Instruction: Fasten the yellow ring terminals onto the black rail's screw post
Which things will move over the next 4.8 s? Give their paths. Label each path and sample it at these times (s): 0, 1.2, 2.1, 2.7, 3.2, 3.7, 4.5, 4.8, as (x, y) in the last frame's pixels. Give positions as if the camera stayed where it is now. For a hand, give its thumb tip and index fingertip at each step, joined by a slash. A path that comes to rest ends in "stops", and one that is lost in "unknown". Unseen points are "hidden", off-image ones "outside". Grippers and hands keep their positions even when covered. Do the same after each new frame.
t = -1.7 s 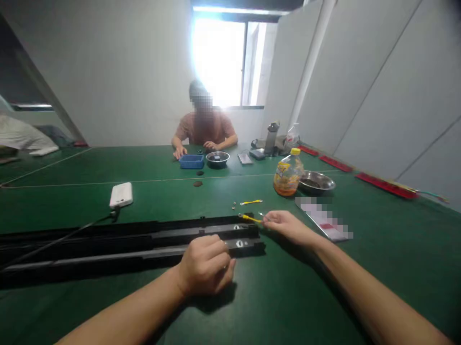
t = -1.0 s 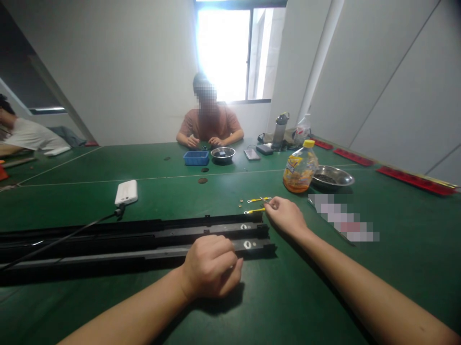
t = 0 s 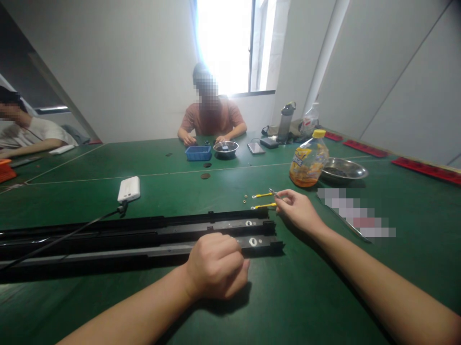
yellow ring-terminal wire: (265, 206) (267, 205) (262, 215) (261, 219) (261, 219) (265, 206) (256, 209) (256, 209)
small silver wrench: (277, 195) (281, 193) (280, 204) (277, 205) (277, 206) (282, 196) (271, 184) (266, 191)
right hand: (272, 198)/(275, 200) (274, 195)/(276, 197) (274, 207)/(273, 207) (271, 210)/(273, 211) (271, 210)/(273, 212) (275, 200)/(278, 200) (265, 195)/(268, 192) (262, 204)/(270, 202)

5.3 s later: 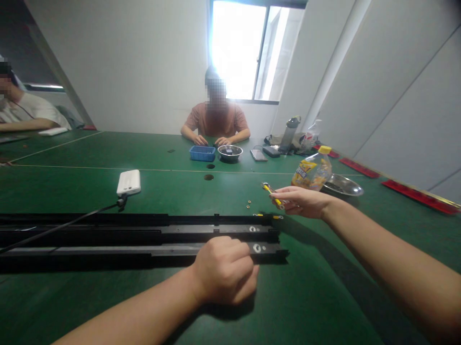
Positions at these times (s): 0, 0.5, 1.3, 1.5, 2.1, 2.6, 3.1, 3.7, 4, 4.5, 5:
yellow ring-terminal wire: (276, 199) (269, 212) (264, 228) stops
small silver wrench: (272, 191) (280, 205) (275, 220) (274, 221) (272, 223) (283, 219) (283, 220) (285, 213) (282, 216) (279, 223) (280, 223)
left hand: (255, 267)/(241, 276) (255, 268)/(242, 277) (255, 268)/(242, 277) (256, 267)/(243, 278) (256, 267)/(243, 277) (256, 268)/(242, 278) (256, 267)/(242, 278) (255, 254)/(244, 264) (256, 221)/(250, 216) (252, 206)/(247, 199) (254, 213)/(254, 210)
right hand: (271, 197)/(277, 203) (275, 213)/(281, 222) (270, 227)/(269, 234) (269, 227)/(268, 233) (270, 227)/(282, 223) (275, 228)/(278, 231) (277, 229)/(276, 232) (283, 211)/(283, 223) (284, 210)/(283, 223) (279, 221)/(278, 225) (282, 221)/(281, 225)

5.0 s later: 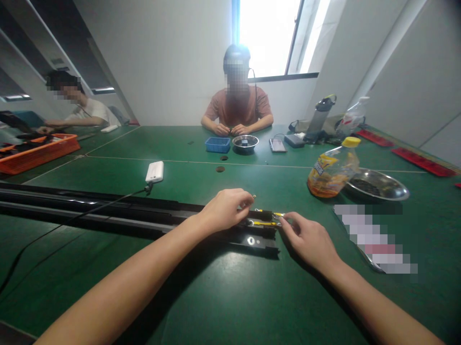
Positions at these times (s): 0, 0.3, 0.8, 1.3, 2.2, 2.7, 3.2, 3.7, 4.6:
small silver wrench: (279, 221) (280, 221) (279, 220) (279, 221) (279, 221) (279, 221) (279, 222) (276, 225) (269, 219)
small metal nut: (254, 196) (249, 218) (252, 221) stops
left hand: (250, 208)/(251, 205) (248, 216)/(249, 216) (252, 222)/(254, 223) (251, 222)/(255, 224) (252, 223)/(256, 223) (253, 224)/(255, 224) (248, 223)/(257, 221) (246, 220)/(254, 218) (254, 255)/(260, 250)
right hand: (280, 220)/(281, 223) (280, 219)/(280, 222) (280, 220)/(282, 221) (279, 220)/(280, 222) (279, 220)/(280, 222) (280, 221)/(281, 223) (276, 224)/(275, 223) (272, 222)/(279, 229) (264, 214)/(274, 221)

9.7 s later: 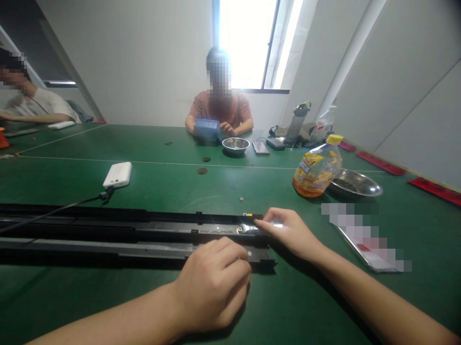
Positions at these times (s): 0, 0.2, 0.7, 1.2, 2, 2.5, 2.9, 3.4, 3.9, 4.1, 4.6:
small silver wrench: (261, 227) (261, 227) (263, 225) (261, 226) (259, 222) (261, 224) (259, 230) (263, 231) (269, 226) (269, 218) (265, 222)
right hand: (254, 220)/(265, 230) (256, 220)/(267, 229) (256, 218)/(269, 227) (255, 220)/(266, 229) (259, 214)/(267, 219) (265, 215)/(272, 230) (269, 227)/(274, 240) (268, 231)/(274, 250) (277, 225)/(288, 244) (279, 217)/(291, 237) (270, 207)/(282, 224)

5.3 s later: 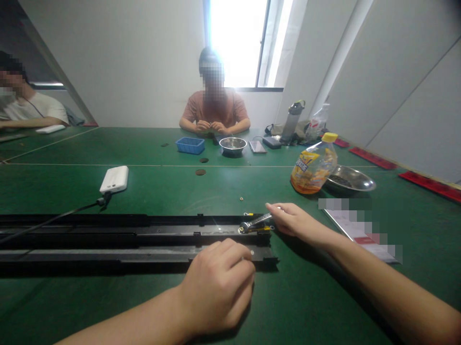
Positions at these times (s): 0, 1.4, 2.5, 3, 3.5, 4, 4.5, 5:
small silver wrench: (260, 220) (264, 229) (266, 225) (259, 221) (259, 220) (260, 224) stops
right hand: (264, 204)/(276, 220) (268, 227)/(279, 248) (274, 213)/(291, 232) (263, 208)/(284, 219) (262, 208)/(283, 217) (266, 213)/(287, 228) stops

